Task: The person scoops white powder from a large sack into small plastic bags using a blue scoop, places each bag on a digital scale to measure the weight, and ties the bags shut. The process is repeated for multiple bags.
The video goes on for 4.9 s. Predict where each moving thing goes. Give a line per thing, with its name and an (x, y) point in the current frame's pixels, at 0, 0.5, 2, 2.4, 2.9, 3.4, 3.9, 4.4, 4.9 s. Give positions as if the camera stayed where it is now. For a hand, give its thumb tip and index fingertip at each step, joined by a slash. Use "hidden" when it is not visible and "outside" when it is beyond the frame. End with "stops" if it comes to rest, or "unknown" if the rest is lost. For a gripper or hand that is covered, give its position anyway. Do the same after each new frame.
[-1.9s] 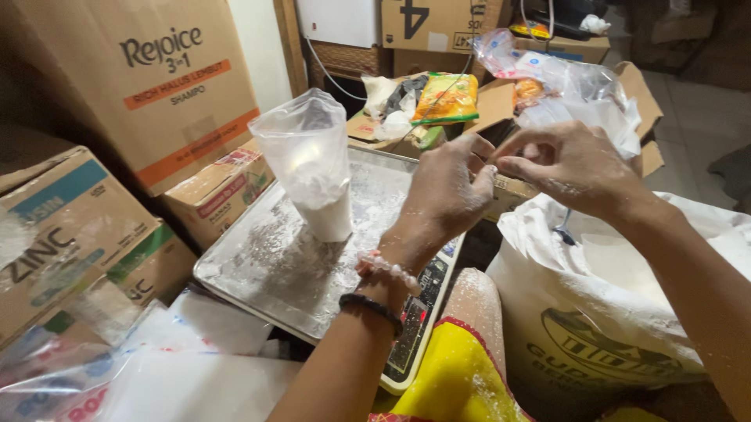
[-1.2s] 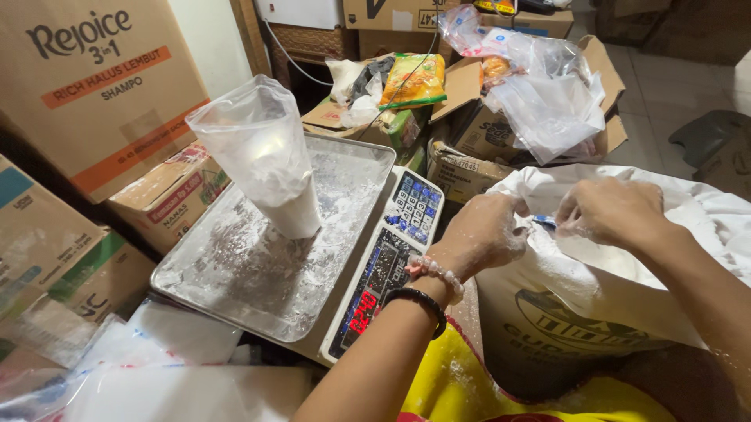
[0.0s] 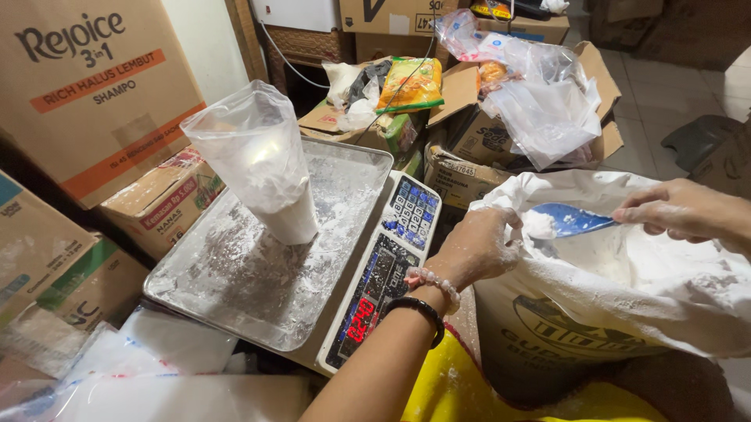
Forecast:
blue plastic scoop: (575, 220) (583, 202) (263, 99) (242, 95) (234, 94) (200, 106) (187, 115) (194, 123) (189, 113)
left hand: (514, 245)/(515, 237) (498, 219)/(496, 203) (195, 118)/(202, 134) (199, 118)/(202, 123) (197, 124)/(211, 124) (195, 120)/(206, 118) (194, 120)/(206, 118) (199, 121)/(208, 112) (197, 125)/(205, 101)
right hand: (617, 218)/(630, 221) (646, 210)/(643, 227) (342, 45)/(356, 51) (295, 34)/(314, 46) (268, 31)/(287, 27) (244, 30)/(253, 21) (264, 45)/(263, 42) (271, 64)/(266, 74) (283, 72)/(266, 57)

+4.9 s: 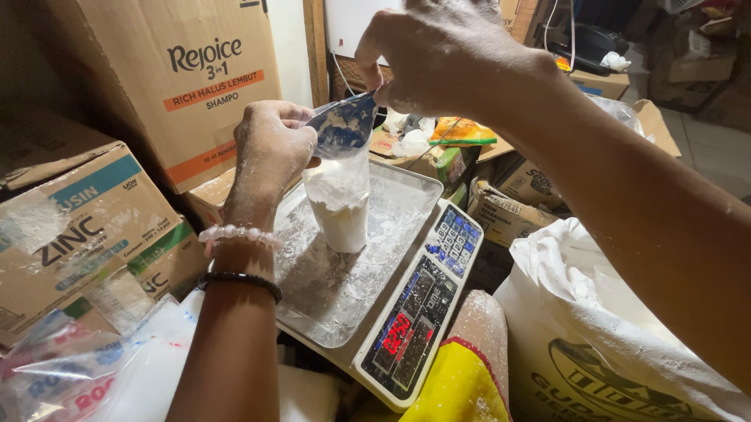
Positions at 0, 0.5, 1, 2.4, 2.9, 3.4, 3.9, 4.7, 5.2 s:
blue plastic scoop: (344, 125) (355, 102) (399, 95) (464, 167) (465, 181) (464, 191) (471, 194) (475, 206) (478, 211)
left hand: (305, 135)/(312, 116) (296, 117)/(302, 117) (273, 129)/(267, 130) (339, 224)/(315, 205) (342, 234)/(316, 214) (346, 235)/(320, 215) (351, 236)/(324, 216) (358, 239)/(328, 219) (361, 245)/(333, 221)
right hand: (391, 101)/(379, 88) (418, 95)/(422, 71) (468, 94)/(470, 81) (519, 180)/(523, 173) (520, 193)/(525, 187) (518, 203)/(522, 200) (524, 207)/(528, 204) (527, 218)/(531, 213) (534, 224)/(536, 217)

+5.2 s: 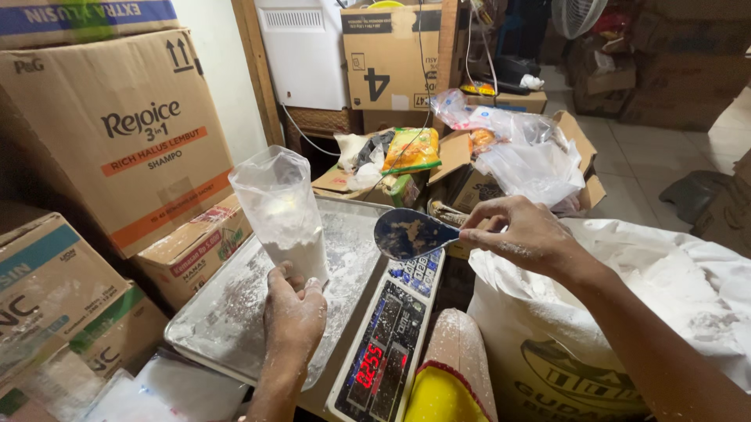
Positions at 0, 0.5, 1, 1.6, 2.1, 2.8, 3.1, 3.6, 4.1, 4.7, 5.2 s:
blue plastic scoop: (413, 233) (421, 239) (418, 244) (413, 252) (436, 246) (569, 278) (554, 295) (579, 288) stops
left hand: (314, 285)/(285, 266) (323, 288)/(296, 269) (327, 291)/(302, 268) (332, 293)/(306, 268) (334, 288)/(310, 266) (341, 276)/(318, 257) (340, 274)/(317, 254) (342, 271)/(320, 252) (369, 271)/(349, 251) (385, 273)/(364, 252) (396, 274)/(379, 254)
right hand: (466, 237)/(468, 230) (470, 243)/(474, 239) (467, 249)/(470, 244) (461, 256)/(466, 251) (483, 251)/(493, 249) (611, 270)/(614, 266) (572, 287)/(569, 279) (526, 234)/(531, 225) (513, 242)/(514, 235) (515, 253)/(513, 242) (510, 255)/(510, 248)

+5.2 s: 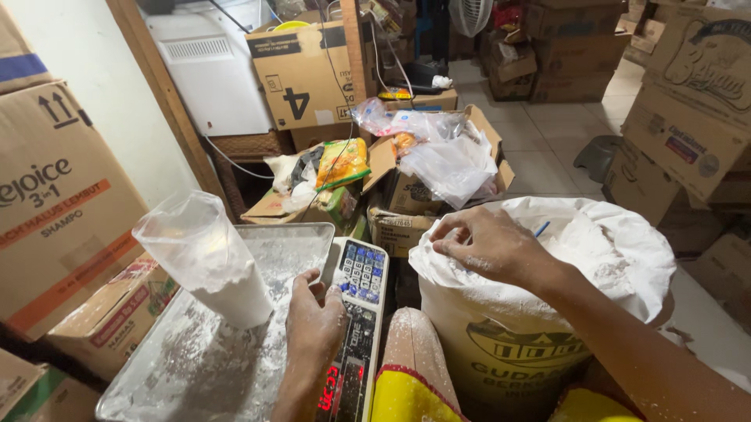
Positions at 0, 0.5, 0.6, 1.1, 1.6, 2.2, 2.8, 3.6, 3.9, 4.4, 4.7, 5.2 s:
clear plastic bag of white powder: (207, 261) (207, 261) (207, 261) (228, 261) (247, 272) (249, 282) (228, 275) (242, 273) (250, 297) (258, 311) (257, 310) (256, 333)
left hand: (334, 287)/(316, 271) (329, 285)/(316, 268) (292, 284)/(285, 266) (187, 221)/(158, 238) (219, 229)/(216, 237) (218, 237)/(212, 239) (170, 241)/(157, 244) (195, 228)/(190, 238) (193, 249)/(192, 250) (243, 288)/(242, 276) (230, 252)/(236, 258) (227, 252)/(231, 277)
right hand: (431, 248)/(432, 240) (411, 258)/(407, 253) (387, 257)/(383, 254) (283, 276)/(269, 236) (236, 231)/(266, 213) (215, 249)/(256, 208) (241, 219)/(250, 218) (235, 307)/(228, 249) (201, 276)/(214, 276) (207, 277)/(235, 257) (230, 262)/(220, 243) (222, 251)/(213, 263)

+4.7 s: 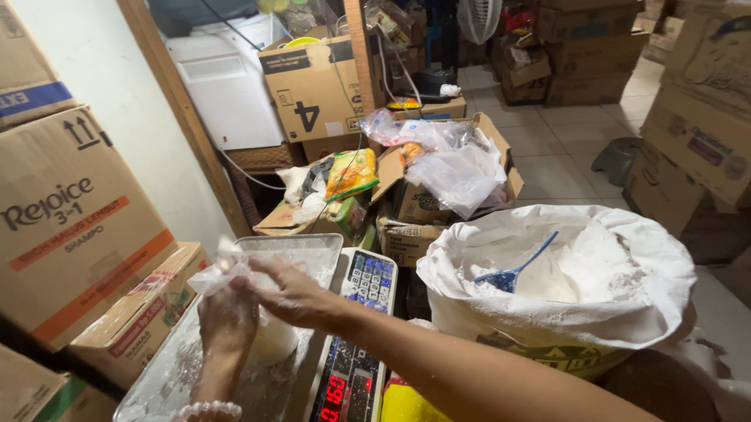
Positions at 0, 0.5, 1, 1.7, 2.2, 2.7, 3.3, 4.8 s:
clear plastic bag of white powder: (268, 331) (267, 354) hidden hidden (259, 385) (249, 372) (226, 354) (241, 337)
left hand: (242, 274)/(248, 279) (239, 274)/(243, 298) (231, 260)/(233, 283) (238, 259)/(237, 279) (224, 283)/(227, 307) (225, 272)/(228, 293) (222, 287)/(237, 304) (228, 285)/(221, 288)
right hand: (241, 285)/(232, 266) (233, 274)/(225, 286) (196, 284)/(197, 301) (194, 310)/(181, 328) (190, 307)/(181, 305) (217, 324)/(182, 285) (222, 275)/(225, 290) (220, 265)/(217, 280)

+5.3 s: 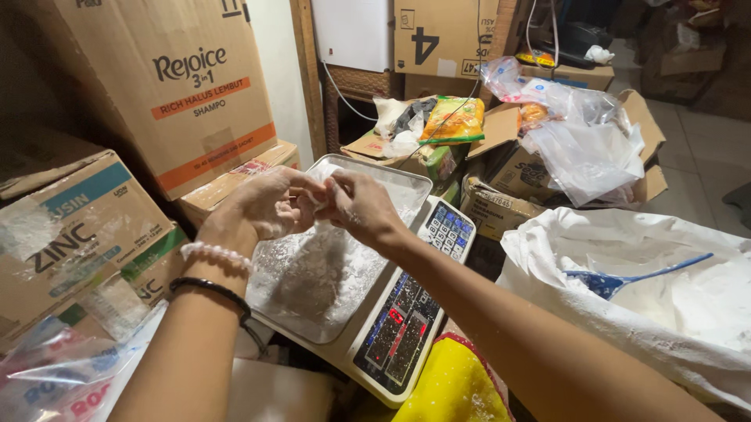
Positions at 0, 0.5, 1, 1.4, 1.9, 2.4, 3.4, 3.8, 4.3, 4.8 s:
clear plastic bag of white powder: (323, 223) (341, 195) (329, 236) (326, 235) (324, 227) (327, 233) (325, 236) (325, 234) (333, 239) (338, 242)
left hand: (320, 187)/(323, 192) (322, 190)/(319, 194) (311, 213)/(309, 203) (304, 216)/(307, 204) (313, 191)/(313, 185) (312, 191)/(314, 184) (312, 177)/(311, 183) (304, 190)/(314, 182) (320, 188)/(329, 191) (323, 183)/(326, 198)
right hand: (324, 183)/(320, 199) (314, 202)/(300, 204) (321, 202)/(328, 157) (312, 209)/(316, 164) (320, 186)/(315, 180) (321, 174)/(321, 178) (310, 190)/(320, 183) (316, 185)/(320, 179) (317, 174)/(320, 173) (308, 167)/(322, 176)

